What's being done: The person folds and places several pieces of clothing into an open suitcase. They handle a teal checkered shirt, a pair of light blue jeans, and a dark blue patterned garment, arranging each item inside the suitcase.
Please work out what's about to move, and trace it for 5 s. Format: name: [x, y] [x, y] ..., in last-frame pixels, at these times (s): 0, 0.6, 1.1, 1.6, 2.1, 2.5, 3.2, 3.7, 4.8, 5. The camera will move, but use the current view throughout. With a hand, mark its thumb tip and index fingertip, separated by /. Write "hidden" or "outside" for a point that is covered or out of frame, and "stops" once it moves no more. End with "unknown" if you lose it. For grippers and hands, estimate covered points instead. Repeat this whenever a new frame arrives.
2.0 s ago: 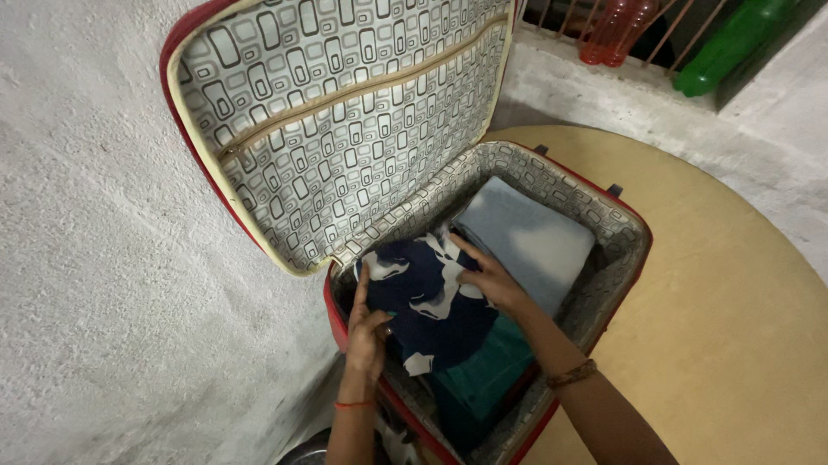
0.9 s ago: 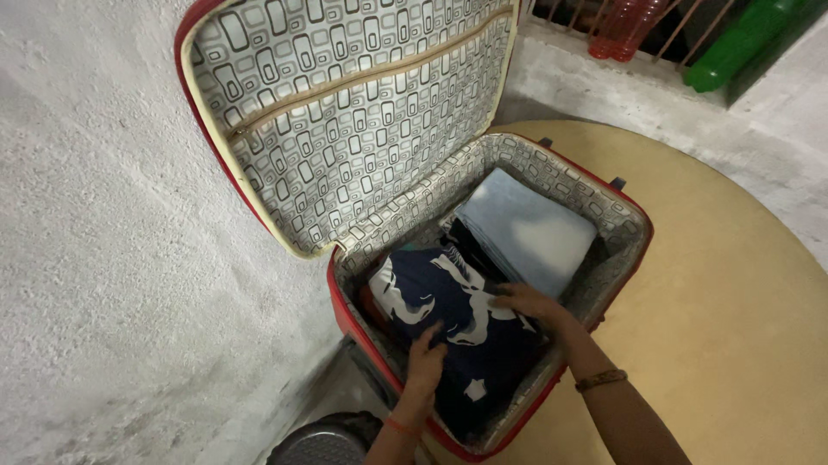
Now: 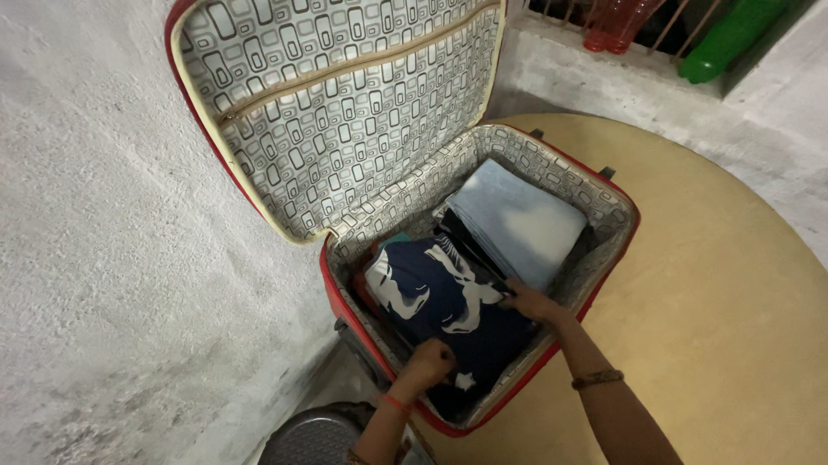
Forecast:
left hand: [449, 363]/[451, 361] [455, 376]/[460, 371] [461, 358]/[452, 345] [427, 320]/[414, 304] [395, 298]/[396, 286] [399, 296]/[403, 282] [397, 299]/[399, 272] [393, 291]/[399, 274] [392, 301]/[361, 287] [394, 295]/[372, 272]
right hand: [499, 303]/[497, 290] [508, 294]/[504, 288] [504, 302]/[508, 289] [482, 278]/[484, 285] [460, 265]/[473, 279] [457, 261]/[458, 243] [453, 259]/[445, 252] [448, 271]/[436, 260] [450, 267]/[430, 245] [452, 260]/[446, 240]

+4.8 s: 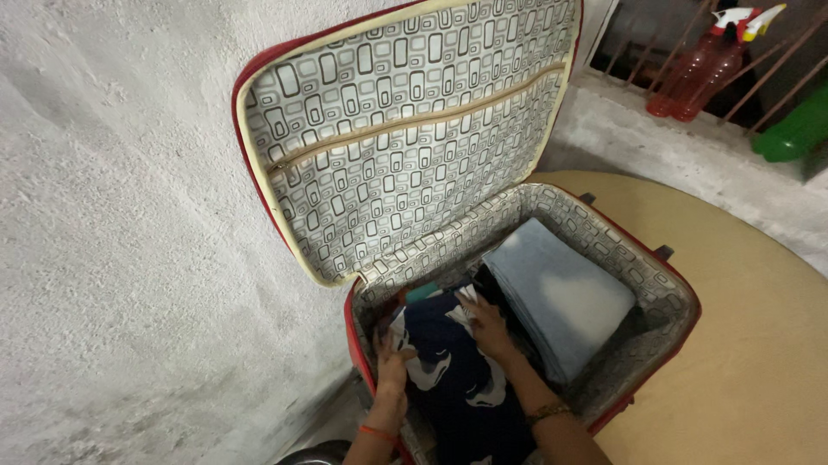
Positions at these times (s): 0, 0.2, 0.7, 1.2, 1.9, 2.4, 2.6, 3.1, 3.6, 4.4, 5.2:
left hand: [412, 353]/[383, 330] [415, 346]/[396, 318] [461, 343]/[461, 323] [450, 329]/[426, 293] [468, 327]/[464, 305] [456, 308]/[450, 292] [459, 306]/[452, 281] [463, 305]/[462, 273] [463, 303]/[472, 291] [454, 299]/[463, 286] [462, 300]/[472, 288]
right hand: [476, 323]/[459, 296] [480, 316]/[476, 294] [468, 345]/[473, 330] [472, 339]/[493, 325] [450, 363]/[475, 319] [490, 383]/[512, 352] [527, 387]/[539, 370] [532, 398]/[559, 369] [535, 408]/[544, 391] [519, 395]/[527, 357] [535, 383]/[543, 359]

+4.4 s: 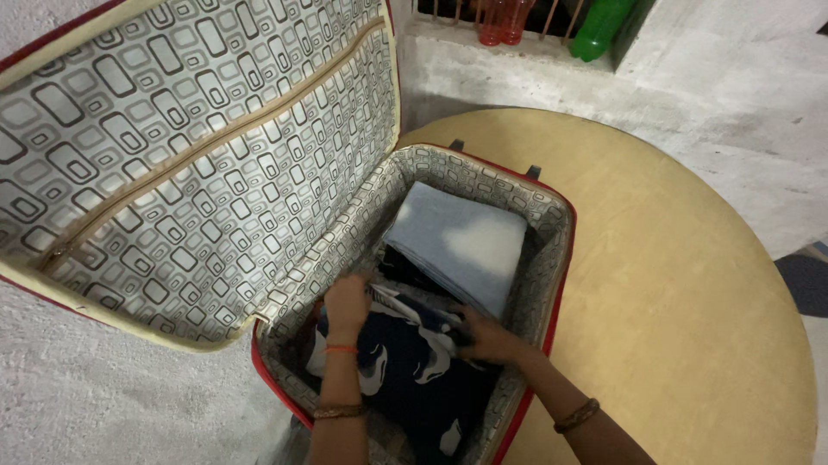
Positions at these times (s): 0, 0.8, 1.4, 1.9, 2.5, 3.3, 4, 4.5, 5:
left hand: [366, 293]/[370, 276] [374, 291]/[379, 276] [368, 292]/[375, 278] [366, 295]/[373, 278] [367, 295]/[374, 280] [367, 294]/[373, 277] [377, 277]/[378, 275] [369, 298]/[376, 275] [341, 380]/[347, 343]
right hand: [457, 358]/[453, 318] [468, 339]/[468, 313] [466, 331]/[453, 313] [454, 344]/[441, 330] [454, 353]/[450, 319] [459, 340]/[460, 322] [483, 335]/[487, 337] [489, 335]/[494, 333] [428, 415]/[434, 404]

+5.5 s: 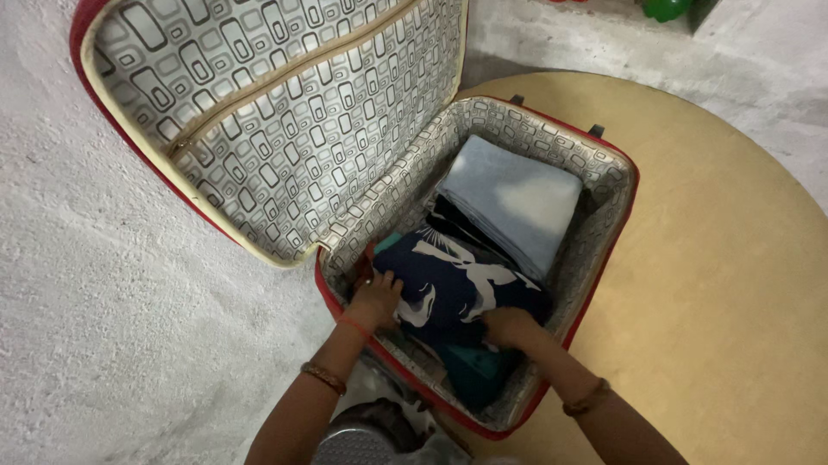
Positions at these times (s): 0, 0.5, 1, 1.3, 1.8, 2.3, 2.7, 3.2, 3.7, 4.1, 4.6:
dark blue garment with white pattern: [455, 292] [454, 279] [458, 279] [458, 288] [456, 300] [454, 302] [452, 308] stops
left hand: [394, 328]/[398, 282] [405, 313]/[399, 286] [384, 277]/[391, 266] [382, 278]/[386, 277] [383, 299]/[380, 287] [461, 278]/[455, 251] [458, 264]/[432, 241] [441, 258]/[417, 236] [474, 280]/[477, 253] [474, 294]/[482, 272] [461, 277]/[476, 255]
right hand: [488, 341]/[490, 326] [507, 305]/[506, 296] [507, 325]/[503, 313] [505, 363]/[490, 346] [496, 372]/[487, 369] [467, 329]/[480, 280] [492, 348]/[493, 291] [488, 335]/[506, 295] [517, 303]/[525, 277] [513, 325]/[507, 307] [519, 316]/[520, 284]

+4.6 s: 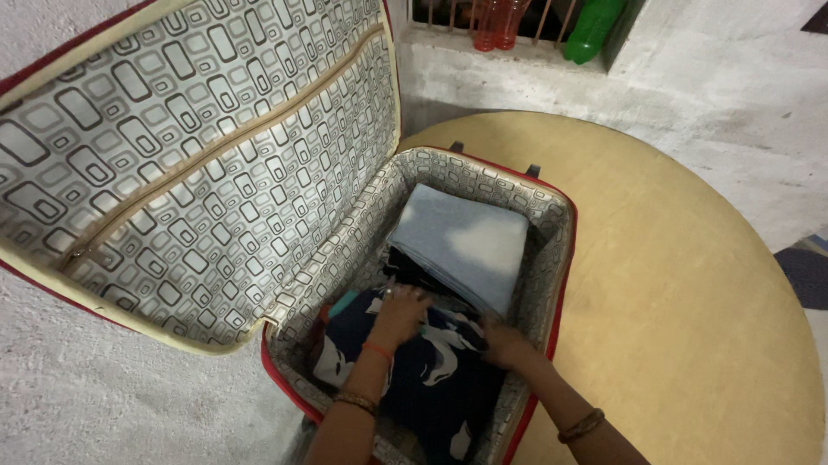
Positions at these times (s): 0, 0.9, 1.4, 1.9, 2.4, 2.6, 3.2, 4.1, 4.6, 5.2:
dark blue garment with white pattern: [414, 362] [417, 365] [413, 362] [415, 358] [418, 358] [417, 354] [417, 355] [411, 345] [405, 334] [410, 340]
left hand: [421, 327]/[434, 302] [383, 303]/[382, 292] [376, 295]/[365, 281] [376, 315]/[354, 282] [376, 303]/[352, 279] [370, 301]/[351, 276] [398, 370]/[388, 308] [369, 386]/[389, 346] [370, 372]/[393, 335] [368, 364]/[395, 335]
right hand: [485, 358]/[482, 324] [487, 348]/[487, 341] [491, 344]/[497, 334] [476, 344]/[481, 343] [473, 348]/[485, 345] [477, 341]/[495, 335] [453, 342]/[464, 342] [415, 447]/[403, 436] [430, 414]/[414, 396] [445, 420]/[434, 382]

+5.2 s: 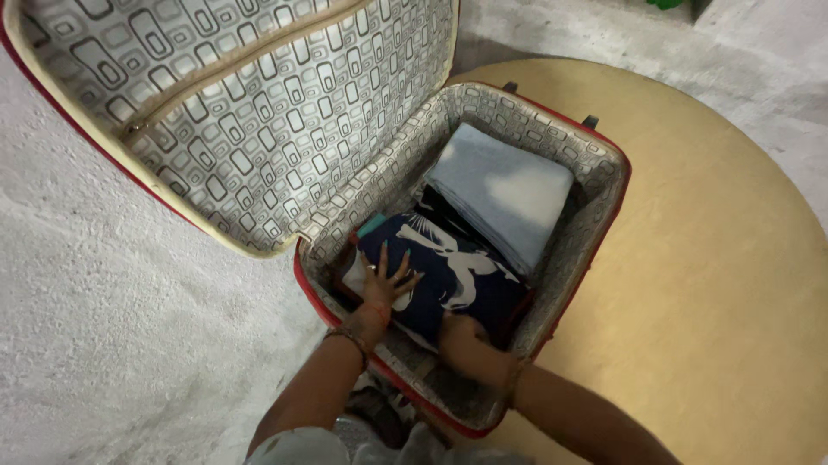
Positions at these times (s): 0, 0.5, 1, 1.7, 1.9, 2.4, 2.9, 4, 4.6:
left hand: [394, 296]/[423, 273] [393, 296]/[420, 273] [386, 290]/[422, 278] [441, 255]/[442, 244] [453, 252]/[455, 241] [452, 239]/[442, 232] [423, 237]/[408, 215] [367, 248]/[365, 257] [407, 279]/[372, 285]
right hand: [462, 358]/[456, 322] [448, 331]/[449, 318] [446, 347]/[451, 328] [460, 293]/[487, 266] [473, 285]/[498, 265] [460, 295]/[488, 260] [471, 307]/[480, 279] [485, 279]/[499, 273] [477, 298]/[489, 291]

